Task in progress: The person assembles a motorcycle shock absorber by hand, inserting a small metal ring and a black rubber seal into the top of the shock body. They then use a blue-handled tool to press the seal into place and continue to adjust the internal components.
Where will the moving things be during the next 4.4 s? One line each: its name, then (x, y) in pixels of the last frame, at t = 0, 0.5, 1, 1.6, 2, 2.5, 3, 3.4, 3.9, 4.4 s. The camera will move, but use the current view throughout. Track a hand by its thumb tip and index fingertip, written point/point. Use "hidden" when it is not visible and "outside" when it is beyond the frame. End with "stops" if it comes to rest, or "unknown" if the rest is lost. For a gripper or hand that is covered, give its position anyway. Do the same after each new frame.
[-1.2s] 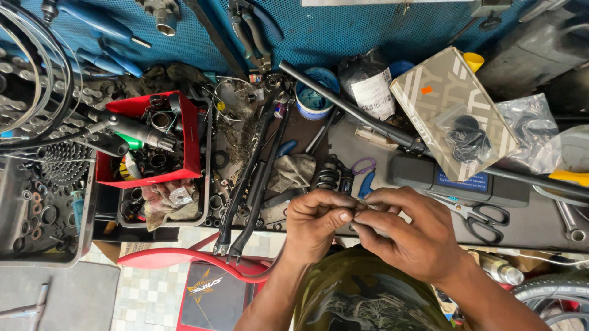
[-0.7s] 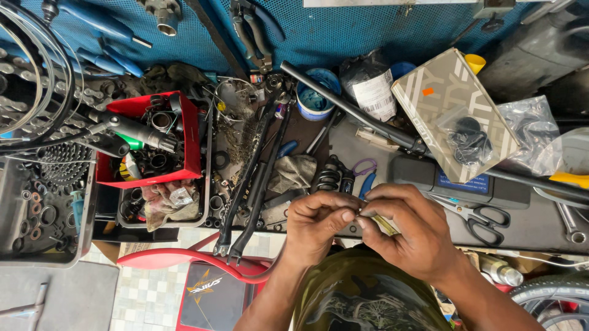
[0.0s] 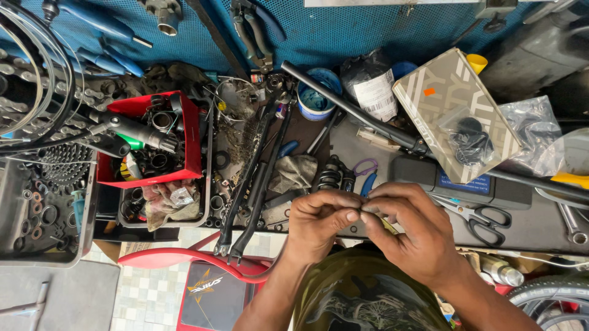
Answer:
small metal bolt-like part: (360, 210) (359, 213) (361, 214) (366, 214) (366, 220) (364, 223) (363, 226) (364, 226) (365, 219) (366, 220)
left hand: (353, 215)/(353, 202) (350, 216)/(350, 188) (356, 214)/(354, 200) (357, 220)/(360, 215) (357, 226)/(361, 220) (359, 231)/(361, 224) (356, 229)/(359, 222) (358, 234)/(359, 222) (356, 227)/(359, 221) (361, 226)/(361, 222)
right hand: (363, 217)/(369, 205) (366, 228)/(366, 205) (365, 228)/(372, 210) (366, 228)/(379, 209) (364, 234)/(374, 211) (363, 238)/(372, 218) (364, 238)/(373, 218) (367, 235)/(375, 216) (365, 231)/(376, 210) (368, 237)/(374, 213)

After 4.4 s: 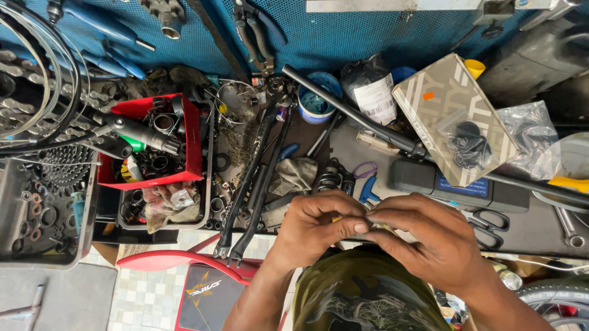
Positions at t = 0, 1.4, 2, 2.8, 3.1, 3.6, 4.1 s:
small metal bolt-like part: (368, 220) (357, 214) (362, 216) (364, 216) (369, 214) (370, 215) (374, 216)
left hand: (363, 226)/(363, 222) (348, 215)/(355, 210) (356, 217)/(360, 211) (357, 222)/(360, 217) (359, 218)/(362, 213) (361, 219)/(364, 212) (367, 223)/(366, 210)
right hand: (370, 237)/(376, 214) (375, 247)/(380, 225) (370, 224)/(374, 213) (393, 229)/(383, 207) (377, 228)/(386, 213) (376, 231)/(385, 212) (386, 223)/(385, 208)

